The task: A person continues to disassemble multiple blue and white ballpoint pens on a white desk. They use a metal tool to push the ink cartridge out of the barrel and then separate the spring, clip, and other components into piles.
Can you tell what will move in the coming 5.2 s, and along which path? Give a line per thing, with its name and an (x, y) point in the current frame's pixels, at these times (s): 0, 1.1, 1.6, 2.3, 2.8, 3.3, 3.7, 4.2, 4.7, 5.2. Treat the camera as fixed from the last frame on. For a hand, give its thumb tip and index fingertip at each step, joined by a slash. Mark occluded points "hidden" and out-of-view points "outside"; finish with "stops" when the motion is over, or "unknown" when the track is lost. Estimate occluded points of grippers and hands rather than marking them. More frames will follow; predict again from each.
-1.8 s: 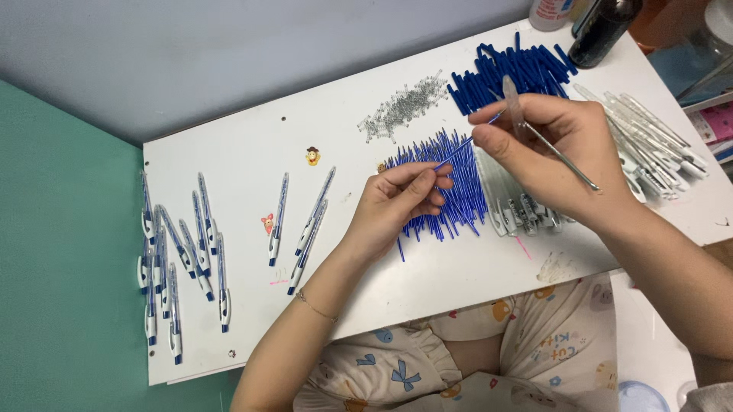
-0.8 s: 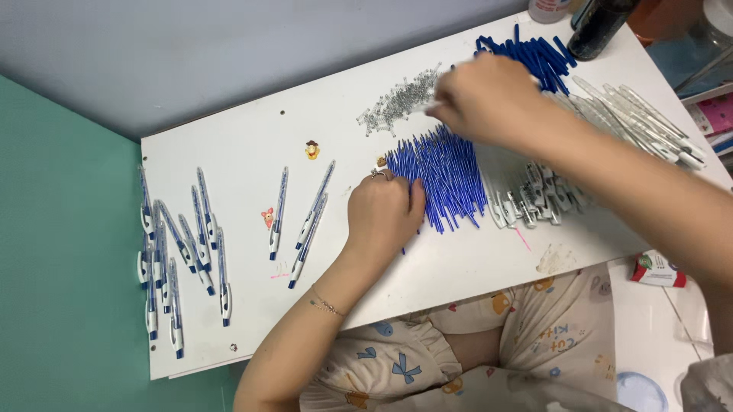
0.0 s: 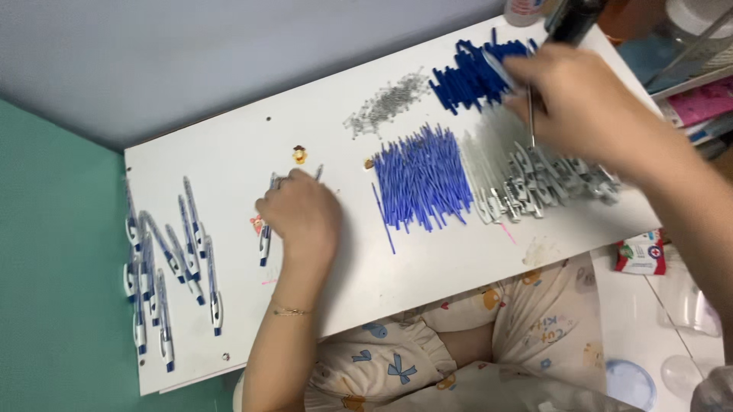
thin metal tool: (531, 117) (497, 169) (485, 134) (456, 137) (456, 131) (435, 184) (440, 180) (431, 169) (430, 173) (439, 156)
blue and white ballpoint pen: (312, 189) (322, 157) (366, 143) (348, 136) (343, 135) (301, 128) (305, 131) (244, 126) (275, 124) (323, 125)
dark blue pen plunger: hidden hidden hidden hidden hidden (377, 155) (382, 161) (376, 152) (371, 154) (384, 139)
thin blue ink refill: hidden hidden hidden hidden hidden hidden hidden (345, 147) (362, 162) (369, 140)
left hand: (307, 191)/(300, 190) (326, 173)/(314, 166) (361, 139)/(365, 110) (345, 136)/(346, 113) (347, 136)/(344, 113) (294, 124)/(285, 107) (304, 130)/(299, 121) (239, 124)/(229, 112) (274, 122)/(266, 109) (368, 140)/(359, 119)
right hand: (512, 100)/(525, 94) (490, 164)/(498, 152) (431, 125)/(402, 108) (391, 152)/(383, 157) (400, 140)/(386, 149) (382, 161)/(377, 161) (385, 161)/(385, 175) (388, 157)/(387, 158) (379, 173)/(380, 169) (390, 153)/(390, 151)

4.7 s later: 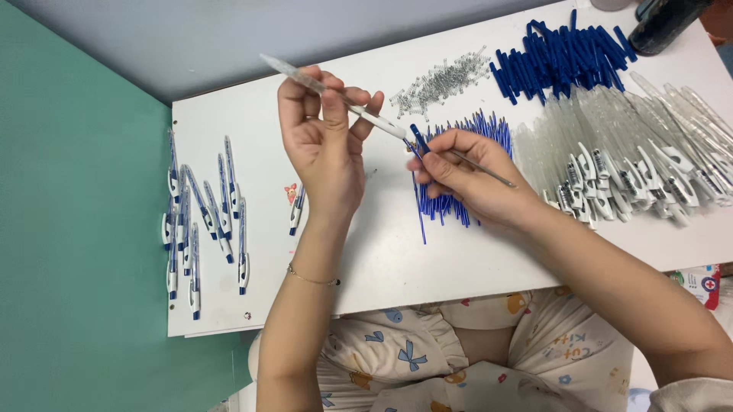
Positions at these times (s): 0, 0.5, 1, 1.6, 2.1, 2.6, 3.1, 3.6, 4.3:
thin metal tool: (481, 168) (496, 151) (475, 192) (465, 193) (640, 29) (625, 43) (537, 230) outside outside
blue and white ballpoint pen: (334, 97) (380, 103) (384, 118) (385, 116) (391, 111) (388, 103) (491, 177) outside hidden
blue and white ballpoint pen: (351, 212) (351, 212) (351, 212) (351, 212) (351, 212) (351, 212) (351, 212) (354, 210) (415, 79)
dark blue pen plunger: (420, 140) (438, 125) (448, 152) (441, 150) (629, 34) hidden hidden hidden hidden
thin blue ink refill: (410, 147) (422, 125) hidden hidden hidden hidden hidden hidden hidden
left hand: (330, 94)/(323, 79) (423, 124)/(417, 100) (396, 113)/(400, 105) (394, 121)/(388, 116) (395, 114)/(387, 113) (394, 104)/(390, 101) (469, 183)/(509, 140) (357, 229)/(346, 207) (447, 139)/(442, 93)
right hand: (426, 160)/(428, 156) (443, 141)/(442, 138) (454, 160)/(460, 158) (446, 161)/(454, 164) (659, 33)/(667, 47) (644, 21)/(653, 46) (506, 212)/(501, 178) outside outside

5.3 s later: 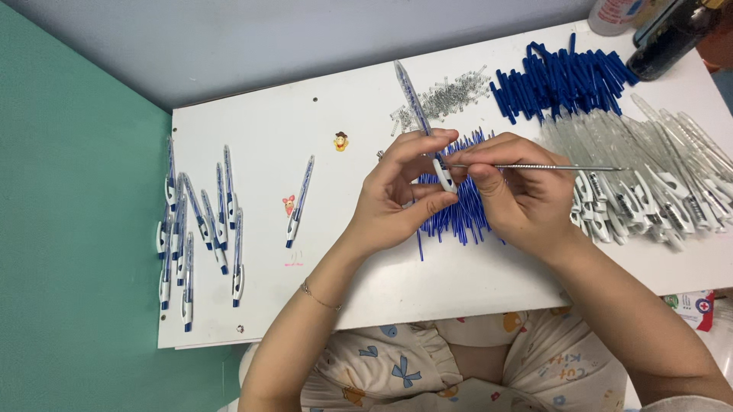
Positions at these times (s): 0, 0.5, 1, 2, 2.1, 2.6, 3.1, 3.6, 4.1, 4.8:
thin metal tool: (538, 167) (531, 156) (486, 210) (480, 176) (478, 177) (482, 195) (488, 191) (605, 227) (486, 261) (653, 136)
blue and white ballpoint pen: (425, 127) (427, 133) (376, 116) (228, 98) (256, 97) (207, 120) (280, 117) (385, 133) (363, 113) (370, 114)
dark blue pen plunger: hidden hidden hidden (431, 148) (431, 147) (425, 171) (430, 168) (550, 160) (469, 205) hidden
thin blue ink refill: hidden hidden hidden (356, 140) (379, 147) (396, 154) (398, 151) hidden hidden hidden
left hand: (452, 197)/(442, 146) (451, 195)/(442, 149) (431, 167)/(397, 125) (312, 119)/(249, 95) (342, 128)/(283, 98) (283, 134)/(223, 117) (349, 124)/(350, 133) (406, 162)/(403, 161) (379, 131)/(376, 131) (382, 133)/(382, 133)
right hand: (473, 167)/(463, 163) (467, 156)/(455, 155) (438, 171)/(431, 160) (437, 171)/(439, 161) (434, 175)/(439, 168) (429, 181)/(429, 174) (436, 177)/(442, 166) (555, 184)/(566, 179) (476, 226)/(476, 225) (632, 113)/(632, 112)

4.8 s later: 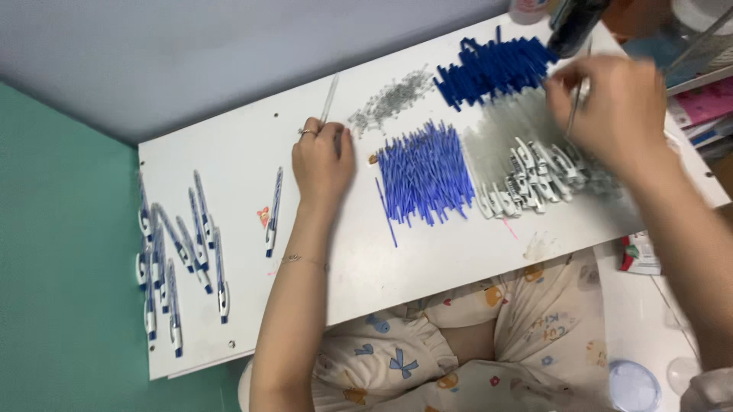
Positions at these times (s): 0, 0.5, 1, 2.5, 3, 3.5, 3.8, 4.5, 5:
thin metal tool: (576, 97) (557, 29) (442, 201) hidden hidden (412, 142) (424, 121) (416, 121) (416, 122)
blue and white ballpoint pen: (326, 112) (316, 111) (365, 141) hidden hidden hidden hidden hidden hidden
blue and white ballpoint pen: (275, 212) (275, 212) (275, 212) hidden (267, 189) (295, 141) (310, 144) (326, 148) (328, 149)
left hand: (343, 132)/(344, 132) (331, 132)/(336, 115) (379, 149)/(360, 135) (290, 193)/(265, 176) (283, 190)/(264, 182) (301, 130)/(301, 114) (313, 136)/(316, 118) (328, 139)/(333, 120) (334, 139)/(338, 119)
right hand: (554, 80)/(556, 80) (542, 58)/(555, 62) (413, 196)/(406, 156) (713, 127)/(713, 114) (504, 133)/(488, 113) (382, 141)/(363, 143) (401, 123)/(386, 138) stops

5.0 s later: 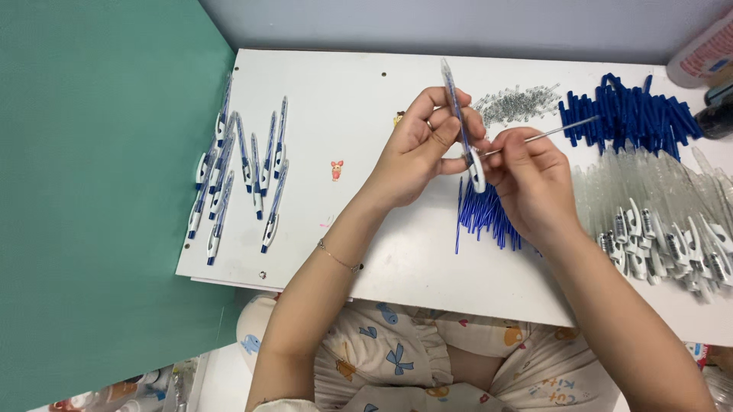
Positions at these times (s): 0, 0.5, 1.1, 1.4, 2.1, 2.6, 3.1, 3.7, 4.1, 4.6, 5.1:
thin metal tool: (541, 135) (522, 183) (514, 174) (504, 172) (509, 177) (530, 219) (522, 251) outside (661, 134) (576, 300) outside
blue and white ballpoint pen: (463, 126) (440, 101) (324, 61) (302, 62) (403, 90) (452, 120) (462, 128) (486, 122) (488, 117) (574, 226) outside
dark blue pen plunger: hidden hidden (464, 146) (457, 152) (462, 150) (487, 166) (520, 214) outside hidden hidden hidden
thin blue ink refill: hidden hidden (426, 123) (419, 126) (439, 121) (469, 137) hidden hidden hidden hidden hidden
left hand: (455, 119)/(467, 100) (432, 97)/(433, 83) (317, 59)/(307, 44) (293, 62)/(282, 45) (422, 90)/(429, 92) (468, 119)/(470, 128) (458, 129)/(468, 118) (478, 125)/(476, 101) (464, 119)/(475, 106) (542, 229)/(540, 212) (355, 171)/(333, 146)
right hand: (520, 130)/(497, 144) (478, 157)/(475, 147) (474, 157)/(471, 151) (467, 162)/(465, 158) (473, 162)/(466, 159) (486, 179)/(495, 168) (521, 220)/(519, 213) outside (678, 123)/(702, 133) (553, 254)/(562, 218) outside

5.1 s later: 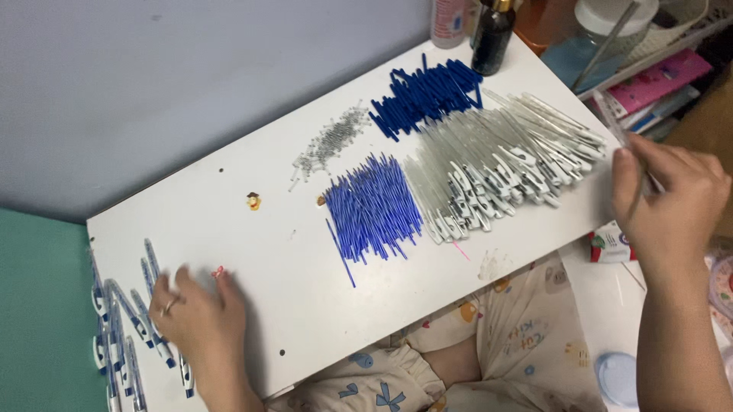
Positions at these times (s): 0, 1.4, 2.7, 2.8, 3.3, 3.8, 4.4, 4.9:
thin metal tool: (637, 195) (480, 100) (443, 211) (439, 224) (348, 245) (361, 230) (353, 220) (392, 201)
blue and white ballpoint pen: (183, 360) (193, 336) hidden hidden hidden (190, 386) (192, 382) (209, 202)
bunch of blue and white pens: (133, 311) (133, 311) (123, 341) (112, 344) (122, 331) (222, 275) (199, 300) (199, 300)
left hand: (226, 273)/(189, 267) (195, 318)/(174, 309) (151, 318)/(125, 324) (132, 331)/(105, 335) (140, 319)/(124, 316) (251, 270)/(242, 253) (197, 388)/(178, 401) (220, 217)/(240, 210)
right hand: (620, 151)/(621, 136) (477, 96)/(481, 94) unknown

